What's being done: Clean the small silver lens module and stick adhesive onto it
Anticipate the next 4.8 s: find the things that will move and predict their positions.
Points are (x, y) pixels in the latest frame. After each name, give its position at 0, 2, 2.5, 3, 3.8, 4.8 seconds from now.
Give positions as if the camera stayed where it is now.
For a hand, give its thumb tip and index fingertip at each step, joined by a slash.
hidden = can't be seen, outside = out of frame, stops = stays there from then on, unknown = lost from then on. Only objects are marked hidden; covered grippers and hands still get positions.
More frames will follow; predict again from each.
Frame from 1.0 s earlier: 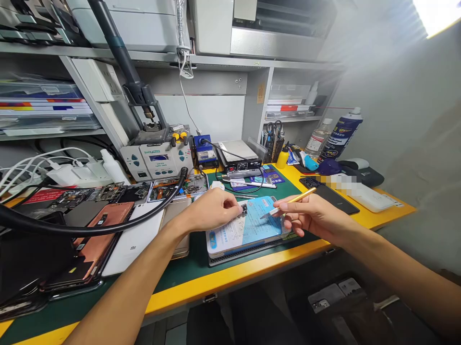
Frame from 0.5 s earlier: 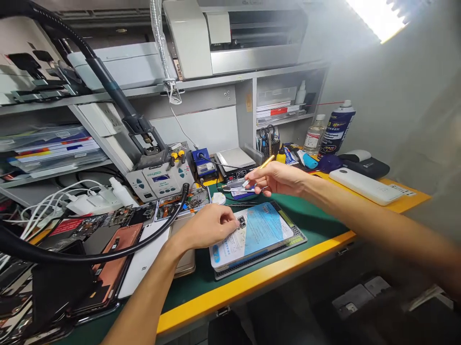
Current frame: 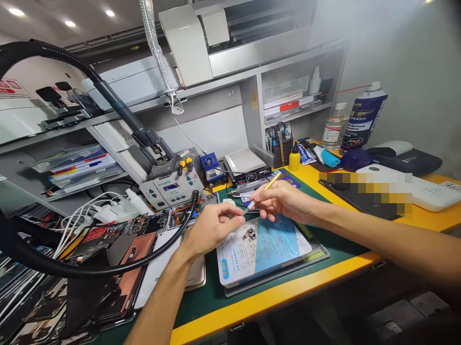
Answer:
gold-handled precision knife: (262, 194) (268, 180) (268, 183) (272, 179) (269, 188) (268, 190)
small round spool with pink label: hidden (216, 221) (216, 221) (216, 221) (218, 221) (227, 246)
right hand: (255, 200)/(252, 202) (257, 184)/(252, 184) (254, 191)/(251, 190) (260, 186)/(261, 189) (257, 198)/(256, 201) (255, 200)/(258, 203)

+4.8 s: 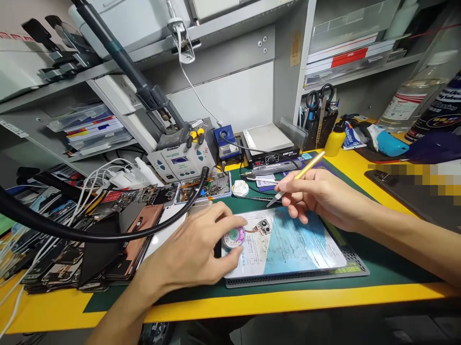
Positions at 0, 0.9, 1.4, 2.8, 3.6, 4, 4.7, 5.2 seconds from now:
gold-handled precision knife: (297, 178) (292, 189) (306, 220) (302, 249) (306, 251) stops
left hand: (234, 244)/(243, 227) (240, 253)/(249, 231) (240, 253)/(248, 235) (239, 256)/(249, 241) (241, 254)/(254, 234) (240, 253)/(252, 236) stops
right hand: (277, 189)/(280, 193) (270, 204)/(275, 213) (274, 230)/(267, 227) (281, 245)/(265, 242) (281, 243)/(271, 242) (283, 244)/(266, 244) stops

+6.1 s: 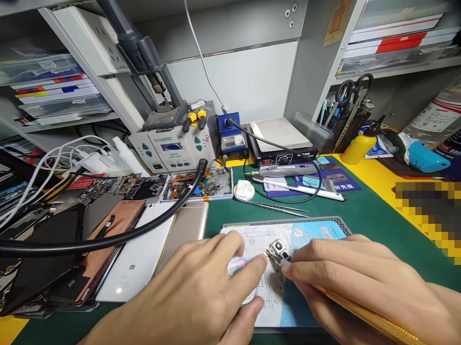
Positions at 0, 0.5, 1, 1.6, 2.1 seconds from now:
gold-handled precision knife: (354, 308) (351, 305) (348, 304) (345, 304) (342, 302)

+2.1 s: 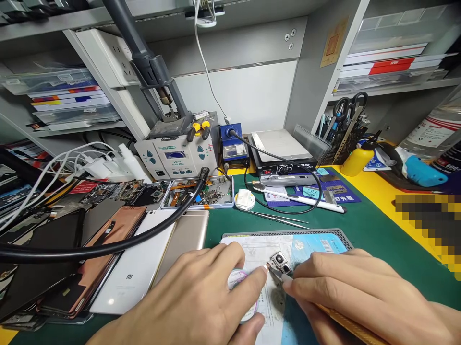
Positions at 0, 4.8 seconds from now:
gold-handled precision knife: (344, 320) (350, 327)

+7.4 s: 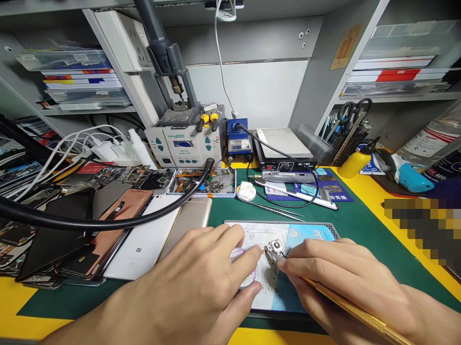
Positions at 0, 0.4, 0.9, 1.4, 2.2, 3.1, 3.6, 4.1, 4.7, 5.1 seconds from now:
gold-handled precision knife: (341, 302) (342, 303) (341, 303) (340, 304) (339, 303) (336, 299) (335, 300) (335, 300) (366, 269) (366, 296)
small round spool with pink label: (241, 265) (240, 262) (241, 264) (241, 264) (241, 264) (242, 262) (241, 263) (241, 262) (250, 272) (248, 275)
left hand: (252, 280)/(263, 255) (250, 279)/(260, 256) (251, 281)/(260, 257) (252, 280)/(259, 255) (254, 280)/(259, 253) (254, 279)/(259, 250) (255, 278)/(260, 250) (255, 281)/(260, 254) (262, 287)/(268, 259) (261, 289)/(262, 264)
right hand: (304, 275)/(286, 277) (303, 276)/(284, 277) (303, 275)/(282, 274) (302, 276)/(281, 274) (300, 275)/(281, 273) (298, 273)/(279, 270) (300, 275)/(280, 271) (301, 272)/(281, 270) (312, 261)/(303, 263) (313, 278)/(301, 280)

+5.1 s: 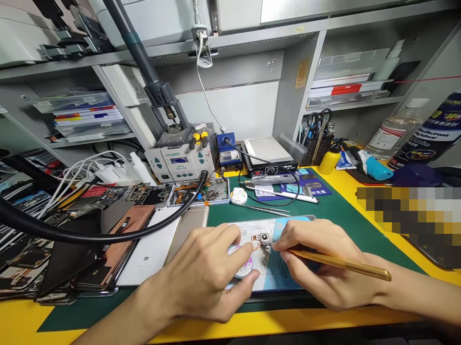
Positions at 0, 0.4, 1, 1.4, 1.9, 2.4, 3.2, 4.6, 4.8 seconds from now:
gold-handled precision knife: (326, 260) (326, 270) (332, 265) (329, 265) (329, 265) (330, 265) (331, 267) stops

